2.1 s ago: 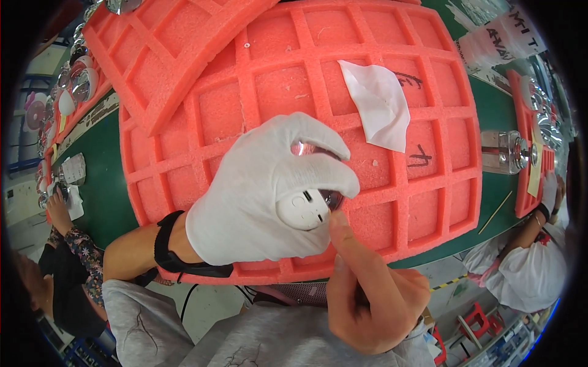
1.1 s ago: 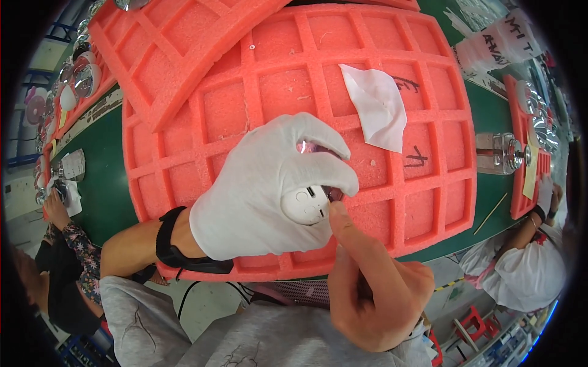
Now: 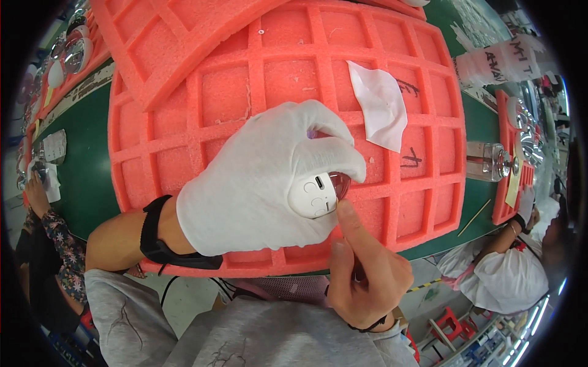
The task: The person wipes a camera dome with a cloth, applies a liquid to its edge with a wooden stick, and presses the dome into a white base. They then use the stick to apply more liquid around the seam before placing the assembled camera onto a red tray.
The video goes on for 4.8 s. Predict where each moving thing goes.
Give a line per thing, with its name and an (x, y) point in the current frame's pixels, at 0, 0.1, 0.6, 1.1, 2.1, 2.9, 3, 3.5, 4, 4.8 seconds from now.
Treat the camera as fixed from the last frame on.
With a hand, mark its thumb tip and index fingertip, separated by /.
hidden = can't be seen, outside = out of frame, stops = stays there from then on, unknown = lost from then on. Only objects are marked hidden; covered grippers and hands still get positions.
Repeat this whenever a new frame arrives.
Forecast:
white spherical device with mirrored dome: (318, 187) (319, 188) (326, 198) (321, 196) (315, 199) (311, 189) (307, 189) (310, 189) stops
thin wooden stick: (338, 202) (339, 204) (346, 208) (342, 206) (335, 215) (332, 206) (325, 193) (329, 201) (335, 208) (333, 209)
left hand: (326, 207)/(351, 179) (327, 206)/(351, 179) (324, 209)/(349, 190) (320, 211)/(346, 192) (319, 208)/(344, 194) (325, 203)/(345, 188) stops
right hand: (343, 241)/(344, 205) (345, 244)/(342, 211) (365, 257)/(350, 215) (357, 246)/(345, 218) (348, 243)/(341, 219) (348, 237)/(341, 210) stops

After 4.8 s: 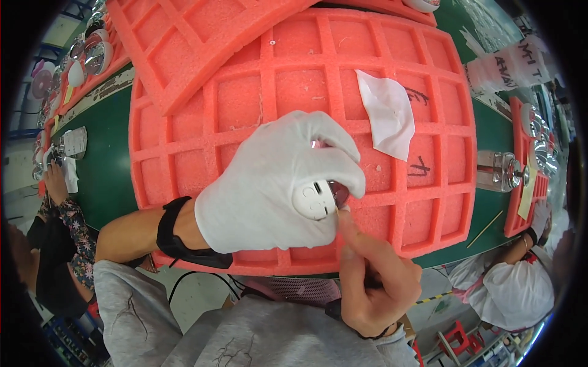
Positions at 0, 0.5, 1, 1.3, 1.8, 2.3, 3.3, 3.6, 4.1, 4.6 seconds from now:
white spherical device with mirrored dome: (319, 191) (319, 186) (314, 192) (308, 187) (313, 197) (313, 193) (316, 182) (318, 192) (315, 172) (298, 165)
thin wooden stick: (337, 210) (329, 184) (372, 243) (349, 222) (330, 210) (326, 191) (382, 210) (396, 214) (406, 217) outside
left hand: (334, 205)/(350, 189) (333, 205)/(352, 178) (328, 209)/(351, 174) (332, 204)/(356, 184) (322, 212)/(355, 184) (323, 214)/(352, 190) (326, 208)/(350, 177) (330, 212)/(356, 181) (335, 176)/(345, 164) (308, 179)/(337, 143)
right hand: (353, 240)/(343, 214) (351, 231)/(340, 210) (365, 248)/(368, 229) (357, 246)/(360, 224) (348, 239)/(339, 222) (354, 234)/(342, 214) (353, 235)/(339, 210) (400, 225)/(400, 201) (409, 219)/(399, 207) outside

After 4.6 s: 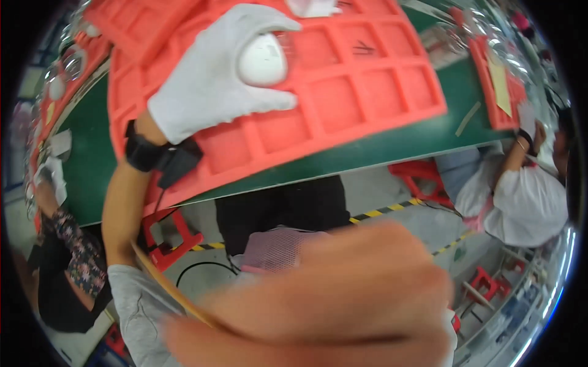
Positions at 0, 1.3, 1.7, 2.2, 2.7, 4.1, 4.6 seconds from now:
white spherical device with mirrored dome: (266, 59) (286, 70) (286, 73) (287, 80) (283, 80) (280, 76) (279, 76)
thin wooden stick: (179, 294) outside outside outside outside outside outside
left hand: (276, 68)/(293, 38) (298, 98)/(301, 47) (297, 84)/(300, 41) (303, 100)/(297, 47) (300, 103)/(295, 45) (304, 100)/(298, 46) (303, 96)/(293, 46)
right hand: (249, 322)/(228, 310) outside/(306, 35) outside/(304, 35) (301, 4)/(308, 44) (295, 17)/(296, 39) (299, 11)/(301, 44) (302, 13)/(300, 45)

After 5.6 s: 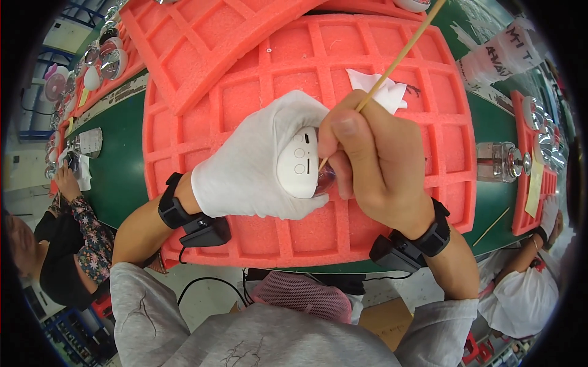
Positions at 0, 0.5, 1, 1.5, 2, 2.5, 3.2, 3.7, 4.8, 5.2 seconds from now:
white spherical device with mirrored dome: (304, 162) (303, 161) (309, 158) (339, 166) (311, 161) (305, 168) (305, 168) (305, 168) (305, 168) (310, 170)
thin wooden stick: (381, 83) (369, 85) (384, 98) (416, 96) (439, 96) (459, 111) (411, 219) (392, 228) (433, 155) (444, 128)
left hand: (319, 191)/(329, 134) (319, 194)/(325, 133) (327, 191)/(330, 132) (346, 206)/(346, 147) (329, 155)/(336, 128) (297, 129)/(285, 126) (320, 245)/(324, 238) (313, 236)/(324, 184) (271, 142)/(299, 128) (316, 218)/(341, 133)
right hand: (329, 131)/(325, 158) (323, 139)/(323, 161) (333, 149)/(323, 170) (395, 120)/(373, 147) (424, 96)/(401, 122) (411, 105)/(382, 116) (321, 231)/(311, 209) (316, 250)/(308, 239) (401, 93)/(384, 88) (413, 123)/(365, 144)

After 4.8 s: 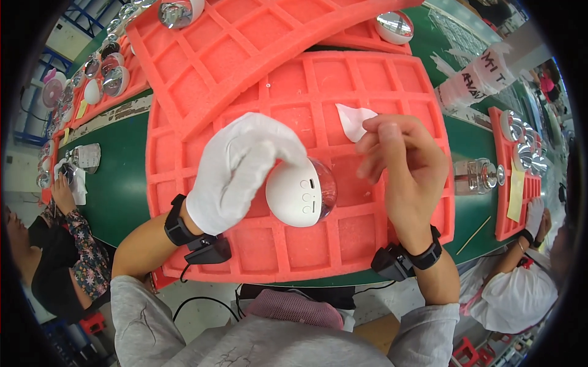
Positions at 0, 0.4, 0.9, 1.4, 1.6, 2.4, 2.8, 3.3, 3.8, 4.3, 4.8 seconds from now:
white spherical device with mirrored dome: (301, 192) (305, 193) (302, 194) (295, 192) (295, 193) (288, 187) (291, 185) (294, 191) (299, 186) (307, 185) (305, 196)
thin wooden stick: (405, 177) (414, 155) (396, 152) (377, 158) (378, 161) (360, 197) (363, 207) (367, 207) (371, 206) (382, 204) (384, 209)
left hand: (278, 171)/(297, 159) (311, 235)/(331, 162) (307, 239)/(332, 164) (303, 233)/(323, 157) (299, 235)/(324, 163) (307, 220)/(313, 174) (318, 220)/(319, 154) (316, 233)/(324, 168) (323, 221)/(333, 148) (295, 232)/(308, 125) (292, 249)/(313, 136)
right hand: (381, 128)/(367, 124) (389, 153)/(351, 171) (371, 159)/(344, 187) (353, 165)/(334, 187) (354, 169)/(333, 189) (313, 222)/(316, 145) (312, 225)/(310, 148) unknown

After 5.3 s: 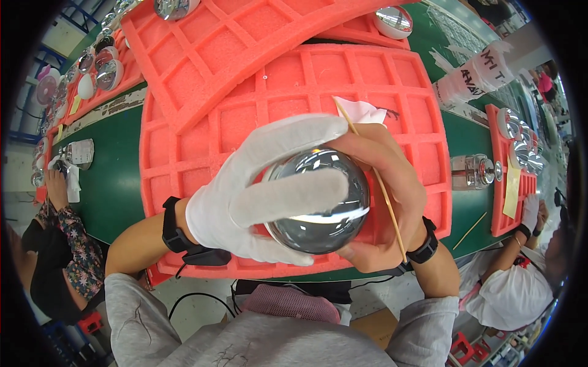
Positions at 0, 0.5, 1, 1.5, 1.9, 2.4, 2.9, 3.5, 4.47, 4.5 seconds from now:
white spherical device with mirrored dome: (317, 200) (312, 210) (307, 181) (306, 187) (307, 191) (305, 190) (306, 189) (305, 187) (304, 191) (305, 192)
left hand: (308, 256)/(341, 150) (315, 258)/(342, 136) (305, 239)/(329, 127) (300, 231)/(328, 149) (301, 226)/(331, 154) (301, 227)/(329, 155) (304, 233)/(325, 150) (303, 247)/(323, 148) (297, 248)/(329, 153) (297, 250)/(329, 156)
right hand: (337, 258)/(329, 146) (336, 237)/(328, 154) (341, 192)/(314, 135) (340, 197)/(313, 142) (343, 202)/(314, 136) (340, 202)/(313, 136) (340, 196)/(312, 137) (338, 188)/(308, 148) (348, 196)/(312, 145) (350, 198)/(314, 144)

